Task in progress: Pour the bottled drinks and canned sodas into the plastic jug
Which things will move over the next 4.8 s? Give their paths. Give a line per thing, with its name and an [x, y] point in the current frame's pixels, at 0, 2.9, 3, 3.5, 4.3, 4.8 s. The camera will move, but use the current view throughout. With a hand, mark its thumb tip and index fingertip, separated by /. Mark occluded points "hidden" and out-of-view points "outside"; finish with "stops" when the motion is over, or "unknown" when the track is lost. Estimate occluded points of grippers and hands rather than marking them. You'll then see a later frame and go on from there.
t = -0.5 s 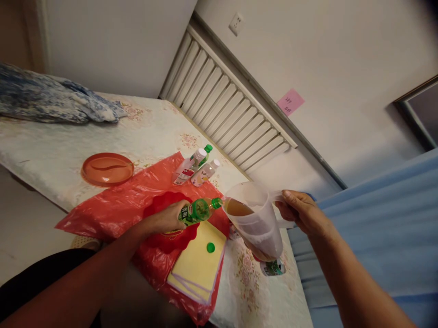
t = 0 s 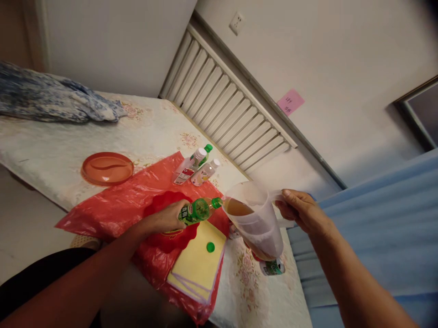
green-labeled plastic drink bottle: [194, 212] [194, 212] [194, 212] [195, 212] [191, 204] [178, 180]
translucent plastic jug: [255, 221] [255, 220] [255, 220] [254, 221] [245, 216] [217, 207]
left hand: [183, 226]/[192, 212] [183, 227]/[192, 212] [184, 227]/[192, 211] [183, 226]/[192, 212] [184, 219]/[191, 203] [181, 195]/[175, 180]
right hand: [283, 190]/[284, 207] [281, 188]/[281, 204] [281, 188]/[280, 204] [281, 188]/[283, 205] [291, 198]/[283, 222] [269, 201]/[255, 218]

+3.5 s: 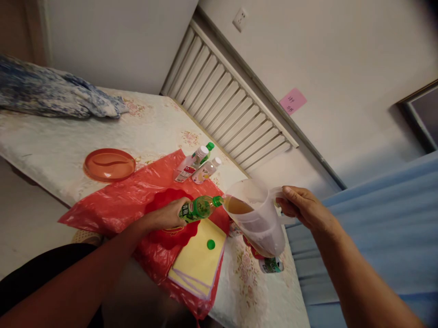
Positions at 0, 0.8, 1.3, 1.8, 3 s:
green-labeled plastic drink bottle: [196, 210] [192, 202] [180, 177] [164, 167] [164, 167]
translucent plastic jug: [256, 219] [247, 214] [219, 205] [196, 198] [194, 201]
left hand: [184, 223]/[193, 209] [186, 216]/[192, 201] [183, 192]/[177, 177] [172, 182]/[160, 168] [171, 183]/[158, 168]
right hand: [283, 187]/[285, 204] [293, 197]/[284, 220] [270, 200]/[256, 216] [237, 201]/[225, 221] [212, 251]/[210, 240]

